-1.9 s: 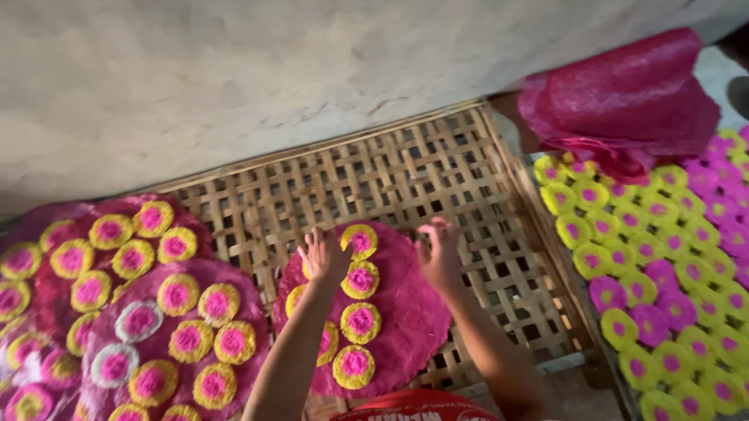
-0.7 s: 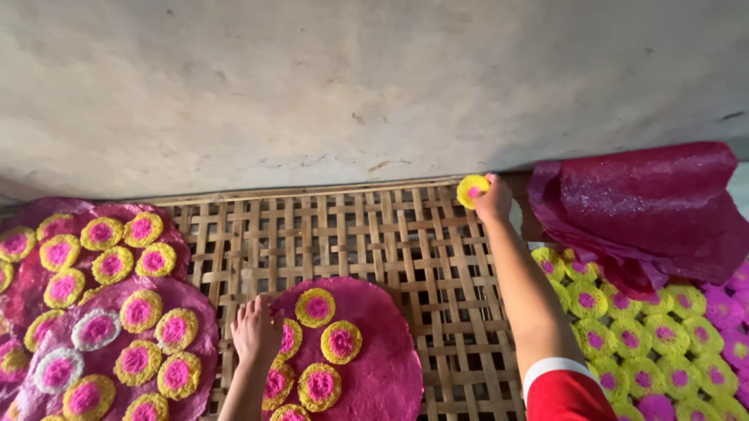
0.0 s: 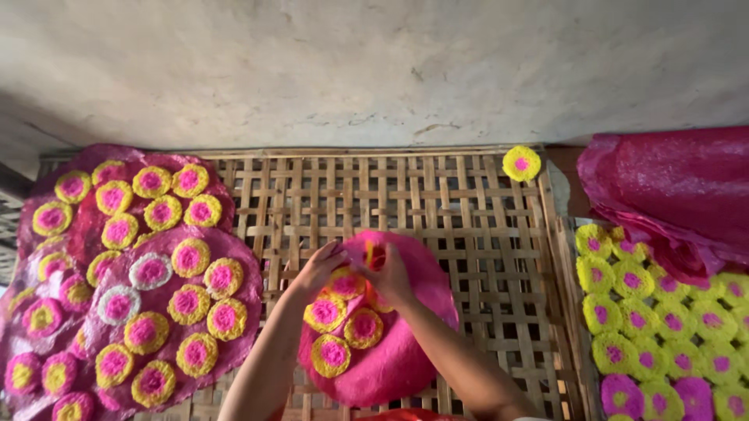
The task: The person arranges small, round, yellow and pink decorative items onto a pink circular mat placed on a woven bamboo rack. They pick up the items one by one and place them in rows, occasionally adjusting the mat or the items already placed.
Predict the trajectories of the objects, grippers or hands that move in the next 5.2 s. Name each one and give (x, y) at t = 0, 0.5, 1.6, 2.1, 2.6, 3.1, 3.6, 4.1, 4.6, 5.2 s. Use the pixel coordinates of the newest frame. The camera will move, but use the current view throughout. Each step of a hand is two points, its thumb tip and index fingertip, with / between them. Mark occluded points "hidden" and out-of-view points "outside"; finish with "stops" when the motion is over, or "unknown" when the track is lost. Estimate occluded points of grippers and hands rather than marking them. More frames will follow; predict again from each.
yellow disc with pink center: (374, 254) (474, 197) (487, 157) stops
yellow disc with pink center: (344, 282) (344, 282) (344, 282) (384, 236) (453, 166) (452, 158) stops
yellow disc with pink center: (324, 312) (324, 312) (324, 312) (324, 312) (324, 312) (343, 273) (426, 176) (416, 162) stops
yellow disc with pink center: (331, 354) (331, 354) (331, 354) (331, 354) (331, 354) (331, 354) (331, 354) (331, 354) (363, 256) (392, 162)
round pink mat: (380, 318) (389, 295) (392, 290) (390, 278) (386, 281) (388, 277) (383, 278) (383, 273) (381, 261) (386, 277)
left hand: (340, 253)/(343, 244) (331, 235)/(333, 235) (313, 265)/(318, 265) (315, 264)/(322, 254) (304, 292)/(306, 283) (324, 292)/(326, 281) (305, 291)/(307, 281) (314, 309)/(311, 302) (327, 292)/(330, 283) (328, 301)/(323, 296)
right hand: (355, 265)/(370, 254) (481, 193)/(486, 186) (402, 199)/(410, 195) (389, 239)/(386, 235) (463, 165)/(465, 150) (343, 284)/(345, 277) (429, 173)/(428, 166) (427, 160)/(428, 141) (381, 259)/(379, 253) (400, 161)/(403, 146)

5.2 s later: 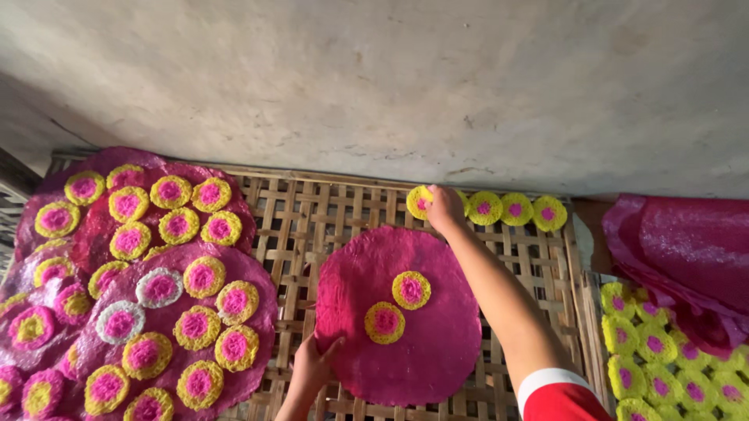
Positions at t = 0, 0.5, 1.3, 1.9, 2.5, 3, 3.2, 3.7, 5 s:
yellow disc with pink center: (384, 322) (400, 306) (351, 325) (395, 296) (392, 197) (397, 194) stops
yellow disc with pink center: (411, 290) (411, 290) (411, 290) (411, 290) (411, 290) (391, 281) (389, 285) (367, 277) (370, 190)
round pink mat: (398, 316) (404, 304) (365, 314) (365, 307) (368, 315) (363, 295) (364, 301) (322, 313) (319, 344)
left hand: (343, 339)/(335, 333) (355, 324)/(372, 314) (305, 342)/(315, 333) (314, 340)/(330, 329) (331, 328)/(324, 321) (339, 304)/(357, 294) (338, 319)/(358, 303) (272, 343)/(287, 324) (281, 363)/(267, 345)
right hand: (424, 199)/(428, 185) (389, 314)/(392, 303) (379, 297)/(377, 294) (401, 291)/(406, 279) (399, 197)/(395, 182) (371, 293)/(377, 276) (382, 295)/(379, 291) (379, 271)/(370, 268) (375, 329)/(376, 316)

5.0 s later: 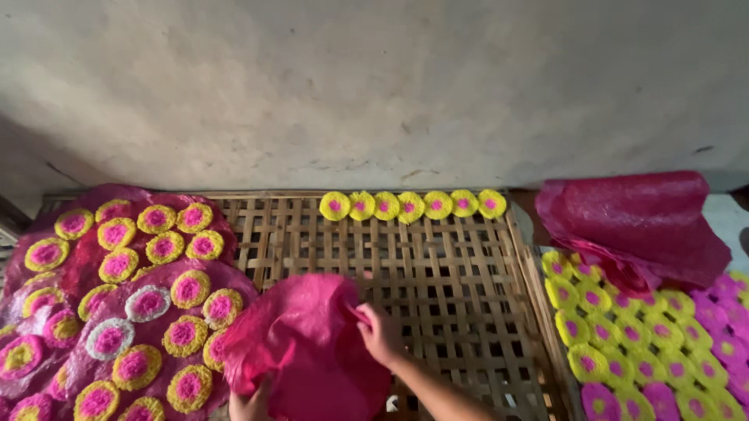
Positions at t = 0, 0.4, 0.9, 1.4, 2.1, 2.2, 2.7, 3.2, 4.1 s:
round pink mat: (307, 349) (450, 345) (459, 366) (459, 366) hidden hidden hidden hidden hidden
round pink mat: (166, 339) (166, 339) (190, 341) (180, 345) (449, 363) (454, 355) (450, 353) (375, 321) (364, 318)
yellow disc with pink center: (190, 288) (190, 288) (190, 288) (190, 288) (190, 288) (190, 288) (190, 288) (190, 288) (390, 272)
white disc with pink center: (147, 304) (147, 304) (147, 304) (147, 304) (147, 304) (147, 304) (147, 304) (147, 304) (358, 274)
left hand: (270, 370)/(255, 356) (254, 385)/(246, 374) (109, 373)/(87, 357) (111, 345)/(105, 342) (388, 328)/(392, 307) (390, 329)/(391, 316) (383, 317)/(378, 312) (317, 293)/(309, 270) (356, 274)/(343, 261)
right hand: (357, 323)/(357, 312) (500, 334)/(512, 316) (296, 317)/(307, 299) (254, 310)/(257, 307) (523, 384)/(536, 379) (519, 391)/(531, 381) (524, 367)/(529, 365) (426, 310)/(434, 292) (391, 277)/(394, 272)

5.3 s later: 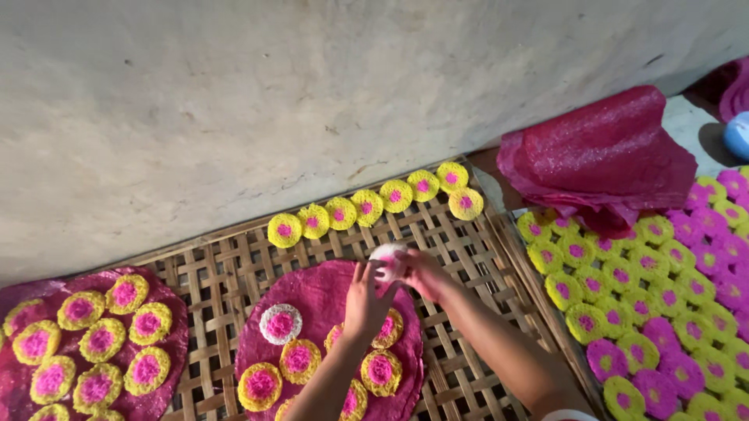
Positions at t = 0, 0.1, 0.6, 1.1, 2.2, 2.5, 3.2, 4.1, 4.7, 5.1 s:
white disc with pink center: (387, 262) (408, 244) (435, 214) stops
yellow disc with pink center: (387, 327) (387, 327) (387, 327) (423, 318) (408, 219) stops
white disc with pink center: (280, 324) (280, 324) (280, 324) (280, 324) (335, 286) (369, 251) (380, 231) stops
yellow disc with pink center: (300, 360) (300, 360) (300, 360) (300, 360) (300, 360) (308, 357) (327, 350) (347, 239) stops
yellow disc with pink center: (260, 386) (260, 386) (260, 386) (260, 386) (260, 386) (260, 386) (260, 386) (260, 386) (310, 323) (328, 243)
left hand: (395, 279)/(384, 262) (393, 302)/(384, 281) (379, 330)/(372, 318) (423, 325)/(414, 312) (338, 288)/(328, 286) (322, 328)/(307, 310) (331, 357)/(325, 348) (276, 389)/(258, 375) (268, 388)/(267, 368) (262, 413)/(255, 394)
right hand: (395, 254)/(387, 254) (409, 242)/(406, 237) (447, 209)/(444, 192) (423, 308)/(417, 314) (347, 277)/(345, 279) (374, 252)/(371, 238) (352, 341)/(345, 345) (359, 232)/(348, 214) (315, 321)/(318, 320) (330, 242)/(334, 233)

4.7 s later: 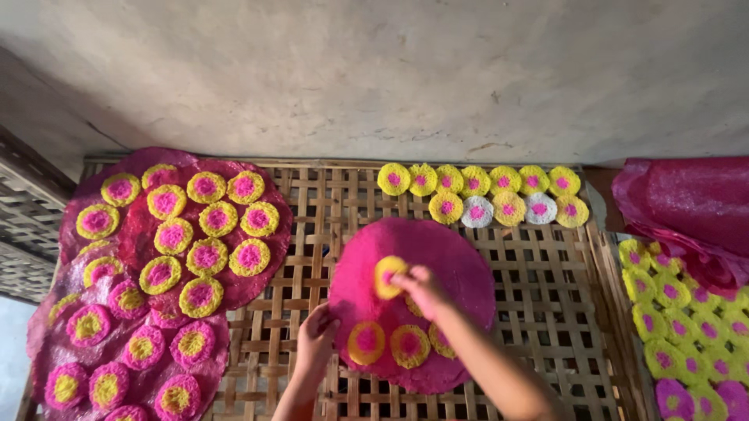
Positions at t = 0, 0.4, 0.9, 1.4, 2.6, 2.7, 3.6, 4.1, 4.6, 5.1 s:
round pink mat: (412, 304) (395, 309) (399, 306) (406, 302) (398, 305) (397, 305) (382, 318) (413, 326) stops
yellow disc with pink center: (391, 277) (414, 210) stops
yellow disc with pink center: (365, 343) (365, 343) (365, 343) (391, 344) (386, 205) stops
yellow disc with pink center: (414, 305) (414, 305) (414, 305) (414, 305) (414, 305) (394, 296) (525, 253) (562, 241) (570, 239) (570, 239)
yellow disc with pink center: (441, 341) (441, 341) (441, 341) (441, 341) (441, 341) (441, 341) (441, 341) (441, 341) (417, 348) (530, 308)
yellow disc with pink center: (410, 345) (410, 345) (410, 345) (410, 345) (410, 345) (410, 345) (410, 345) (410, 345) (410, 345) (427, 374)
left hand: (334, 324)/(335, 306) (319, 344)/(314, 326) (336, 349)/(336, 336) (361, 347)/(366, 337) (350, 331)/(328, 313) (348, 333)/(328, 315) (302, 345)/(266, 331) (399, 347)/(398, 318) (405, 350)/(395, 324) (415, 368)/(404, 340)
right hand: (394, 277)/(393, 277) (414, 210)/(419, 203) (381, 306)/(383, 306) (384, 363)/(390, 337) (389, 265)/(390, 256) (391, 308)/(393, 293) (542, 250)/(543, 243) (569, 240)/(581, 231) (463, 331)/(461, 326) (526, 307)/(529, 310)

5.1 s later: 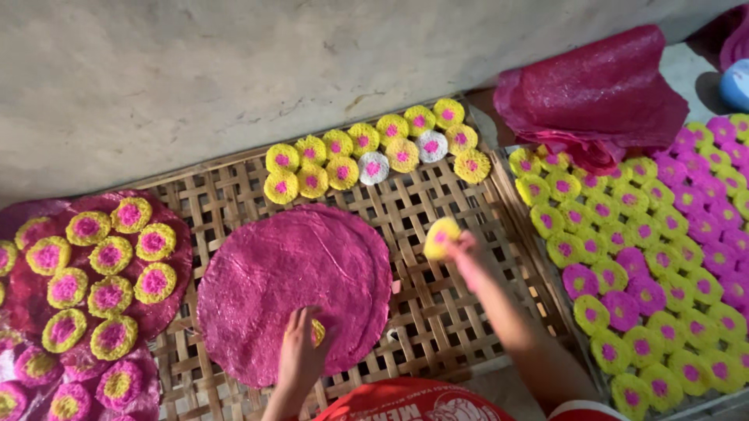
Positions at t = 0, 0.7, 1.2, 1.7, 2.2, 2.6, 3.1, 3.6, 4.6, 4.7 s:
round pink mat: (294, 295) (294, 295) (294, 295) (294, 295) (295, 300) (280, 298) (274, 289) stops
round dark pink mat: (103, 277) (103, 277) (103, 277) (103, 277) (103, 277) (103, 277) (103, 277) (126, 260) (363, 288) (363, 288)
yellow disc with pink center: (441, 239) (480, 184) stops
yellow disc with pink center: (315, 333) (305, 329) (329, 313) (470, 226) (483, 213) (491, 209) stops
left hand: (333, 329)/(317, 306) (302, 340)/(283, 328) (341, 328)/(314, 310) (336, 320)/(313, 295) (346, 322)/(322, 295) (233, 341)/(207, 324) (66, 327)/(41, 320) (63, 303)/(56, 288) (342, 290)/(345, 267) (383, 270)/(381, 248)
right hand: (438, 238)/(445, 240) (486, 187)/(499, 168) (336, 318)/(334, 316) (478, 225)/(474, 221) (460, 224)/(478, 201) (352, 258)/(360, 229) (214, 232)/(213, 211) (197, 233)/(202, 220) (451, 322)/(459, 308) (447, 321)/(452, 307)

